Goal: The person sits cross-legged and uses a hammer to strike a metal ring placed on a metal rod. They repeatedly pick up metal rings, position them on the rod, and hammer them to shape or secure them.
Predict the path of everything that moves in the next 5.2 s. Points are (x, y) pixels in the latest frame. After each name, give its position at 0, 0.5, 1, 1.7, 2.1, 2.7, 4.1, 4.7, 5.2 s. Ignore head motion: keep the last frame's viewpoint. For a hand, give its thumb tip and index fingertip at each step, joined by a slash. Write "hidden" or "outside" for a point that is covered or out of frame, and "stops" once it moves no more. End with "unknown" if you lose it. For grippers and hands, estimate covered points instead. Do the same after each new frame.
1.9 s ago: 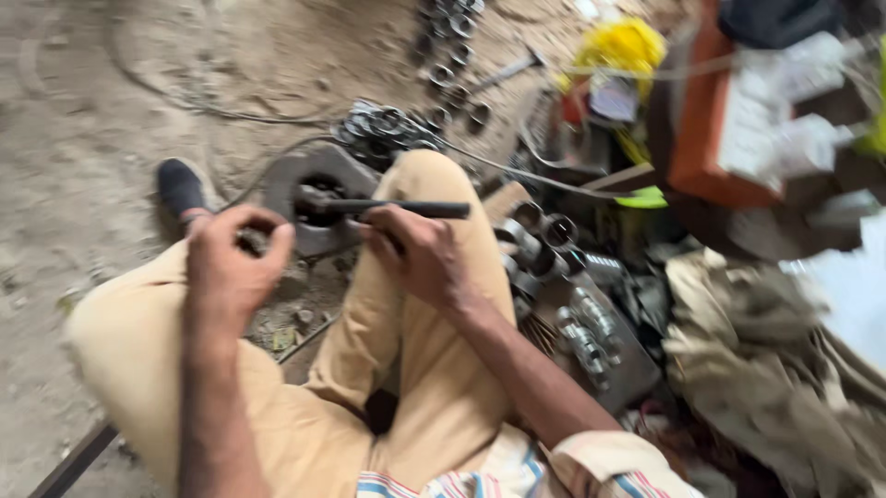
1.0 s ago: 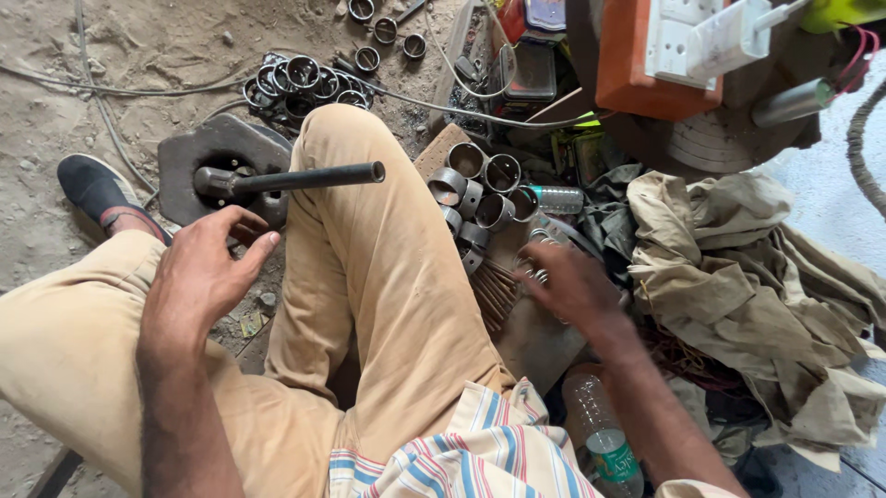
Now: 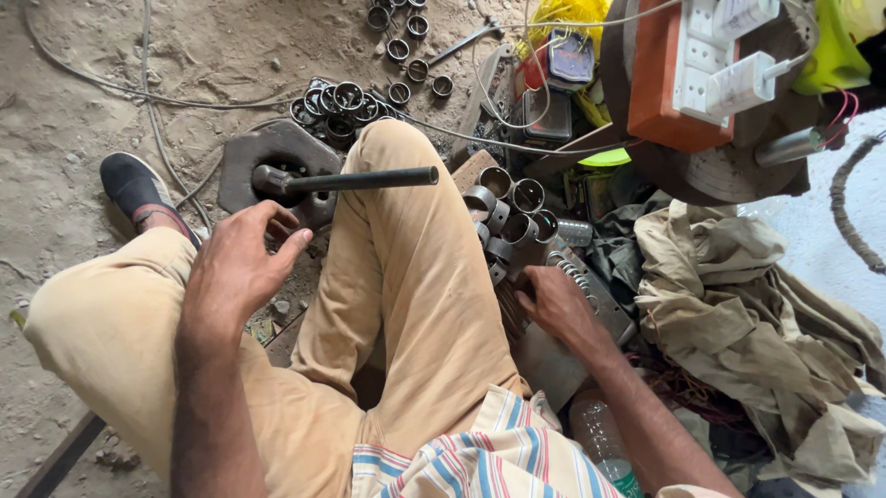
wide steel ring with holes: (518, 228) (518, 228) (518, 228) (518, 228) (518, 228) (518, 228) (518, 230) (479, 254) (405, 234)
small thin steel ring: hidden hidden hidden hidden hidden (554, 294) hidden (495, 255) (455, 224)
left hand: (306, 232)/(289, 225) (310, 240)/(291, 230) (314, 245)/(293, 229) (321, 246)/(299, 228) (322, 249)/(301, 233) (322, 252)/(300, 235) (325, 249)/(302, 233) (454, 296)/(448, 217) (433, 261)/(411, 199)
right hand: (517, 294)/(524, 282) (519, 297)/(529, 278) (516, 299)/(520, 287) (606, 233)/(583, 246) (573, 296)/(579, 284) (544, 300)/(546, 290) (536, 232)/(546, 242) (517, 256)/(500, 257) (472, 227)/(463, 231)

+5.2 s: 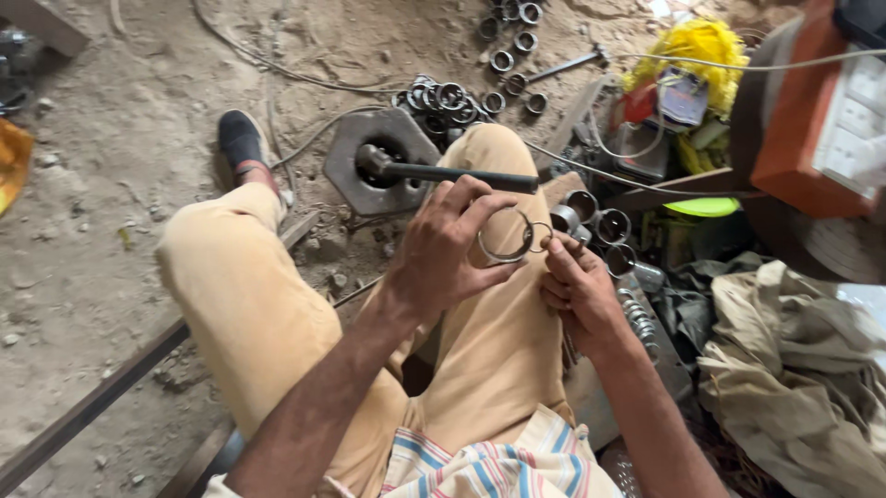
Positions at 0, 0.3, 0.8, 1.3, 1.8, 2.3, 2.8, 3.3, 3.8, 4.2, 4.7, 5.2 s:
wide steel ring with holes: (504, 234) (491, 216) (448, 195) (483, 204) (484, 202) (482, 203) stops
small thin steel ring: (539, 237) (533, 237) (548, 239) (510, 225) (463, 207) (467, 206) (465, 211) (467, 212) (468, 215) (461, 214) stops
copper-coloured metal pin: hidden hidden (541, 242) (550, 233) (562, 222) (532, 208) (525, 198) (523, 195) (526, 197) (504, 205) (494, 203) (481, 206)
left hand: (514, 268)/(510, 202) (515, 246)/(492, 182) (415, 162)/(481, 188) (468, 204)/(497, 184) (493, 237)/(489, 164) (499, 238)/(481, 170) (494, 241)/(479, 174) (496, 244)/(481, 175) (495, 245)/(480, 177) (493, 242)/(477, 175) stops
right hand: (556, 243)/(544, 245) (551, 242)/(540, 247) (545, 235)/(536, 238) (494, 234)/(491, 217) (563, 214)/(554, 213) (556, 188)/(559, 199) (543, 176)/(545, 186) (546, 173)/(550, 183) (553, 174)/(553, 184) (521, 205)/(518, 185) (505, 206)/(503, 187) (495, 205)/(492, 183)

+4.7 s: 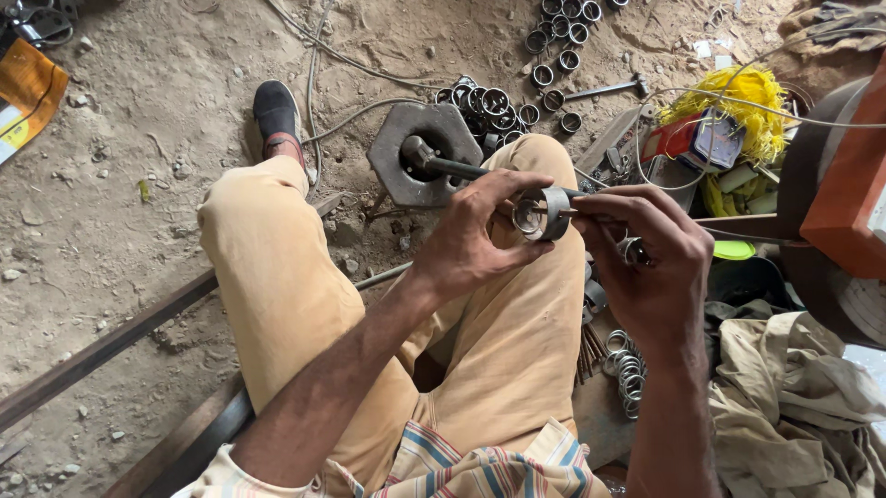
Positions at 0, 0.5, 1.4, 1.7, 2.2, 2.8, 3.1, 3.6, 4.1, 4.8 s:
wide steel ring with holes: (543, 213) (543, 214) (543, 215) (542, 213) (538, 213) (528, 206) (541, 198) (523, 212) (524, 227) (596, 57)
small thin steel ring: (527, 216) (523, 215) (522, 216) (519, 214) (516, 215) (508, 208) hidden hidden hidden hidden
copper-coloured metal pin: (570, 212) (558, 213) (556, 213) (553, 212) (552, 211) (533, 211) (539, 195) (542, 199) (563, 199) (613, 7)
left hand: (552, 248)/(550, 183) (547, 247)/(547, 184) (546, 246)/(547, 182) (545, 245)/(544, 182) (543, 244)/(541, 182) (537, 242)/(533, 171) (537, 228)/(524, 155) (514, 197)/(515, 182) (536, 190)/(542, 176) (475, 122)/(464, 80)
right hand: (580, 216)/(583, 198) (571, 214)/(574, 192) (570, 212)/(570, 190) (566, 210)/(569, 190) (568, 208)/(568, 189) (552, 222)/(555, 203) (564, 219)/(569, 200) (565, 219)/(570, 199) (574, 218)/(578, 198) (611, 46)/(613, 45)

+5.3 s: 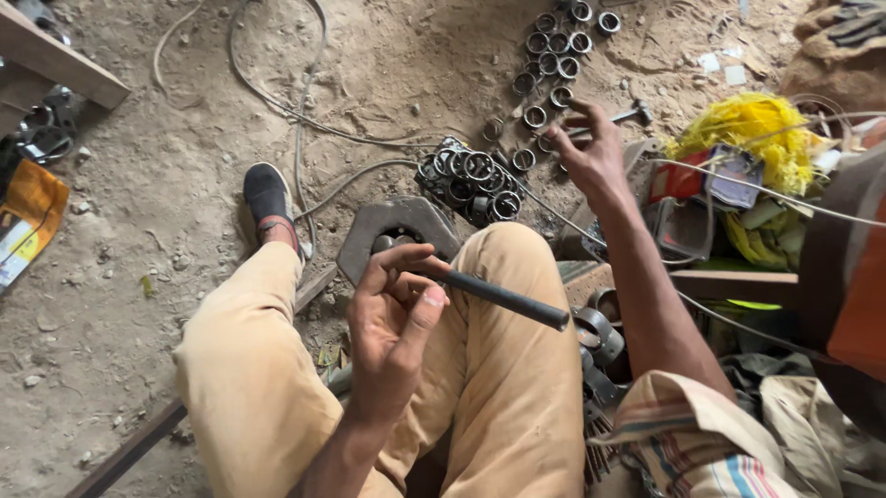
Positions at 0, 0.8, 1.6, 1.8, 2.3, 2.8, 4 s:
copper-coloured metal pin: hidden hidden hidden hidden (626, 476) (664, 453) (701, 378)
left hand: (437, 294)/(426, 252) (416, 332)/(418, 312) (407, 338)/(409, 318) (410, 338)/(412, 317) (400, 343)/(403, 322) (403, 337)/(406, 319) (402, 333)/(406, 312)
right hand: (553, 134)/(570, 104) (703, 459)/(706, 432) (594, 492)/(603, 478) (592, 492)/(600, 477) (628, 490)/(619, 483) (622, 450)/(654, 450) (659, 387)/(692, 382)

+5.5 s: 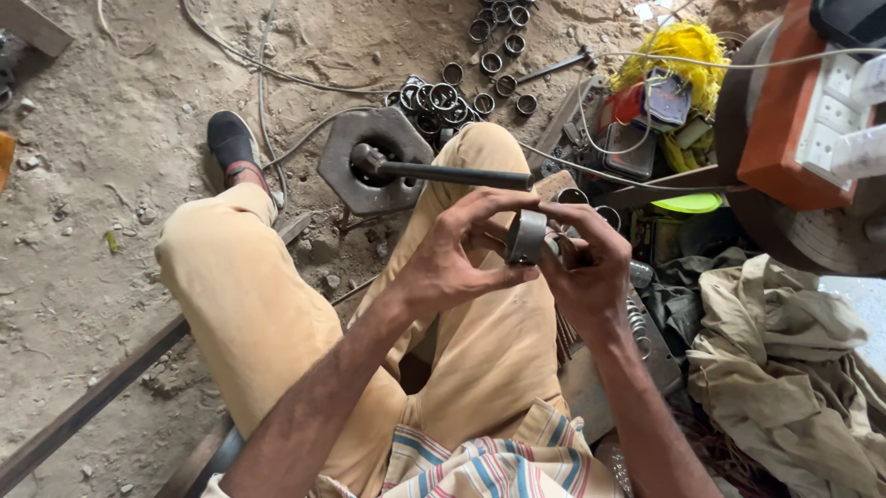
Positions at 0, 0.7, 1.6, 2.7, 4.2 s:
wide steel ring with holes: (525, 238) (504, 225) (427, 158) (482, 204) (455, 171)
copper-coloured metal pin: (568, 238) (580, 206) (639, 187) (563, 195) (552, 185)
left hand: (534, 280)/(535, 199) (517, 262)/(515, 190) (419, 181)/(426, 122) (499, 242)/(486, 172) (481, 202)/(447, 126)
right hand: (543, 243)/(545, 208) (540, 220)/(537, 229) (627, 165)/(634, 133) (515, 213)/(511, 216) (530, 191)/(530, 171)

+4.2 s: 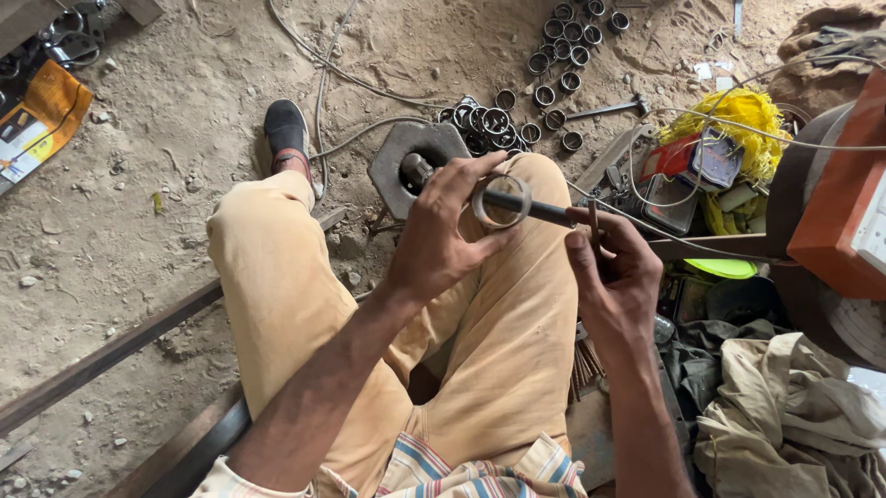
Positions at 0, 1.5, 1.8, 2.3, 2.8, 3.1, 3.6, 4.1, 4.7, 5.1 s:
ball-peen hammer: (498, 199) (498, 199) (498, 199) (498, 199) (463, 198) (474, 202) (492, 147) (472, 144) (490, 175) (465, 179)
wide steel ring with holes: (501, 201) (467, 169) (463, 167) (455, 153) (391, 145) (381, 144) (402, 143) (401, 146) (389, 133) (389, 135)
copper-coloured metal pin: (594, 231) (560, 280) (531, 309) hidden hidden hidden hidden hidden (540, 311) (540, 311)
left hand: (521, 235)/(503, 158) (492, 192)/(460, 138) (487, 191)/(454, 139) (477, 175)/(436, 128) (413, 150)/(371, 119) (405, 147)/(359, 122) (424, 151)/(364, 114) (427, 155)/(362, 116) (415, 129)/(365, 102) (423, 145)/(349, 113)
right hand: (571, 233)/(574, 213) (546, 288)/(545, 268) (541, 319)/(530, 300) (556, 258)/(563, 239) (495, 205)/(500, 178) (514, 235)/(498, 194) (525, 202)/(520, 160) (515, 206)/(500, 163) (526, 211)/(509, 173) (512, 222)/(488, 182)

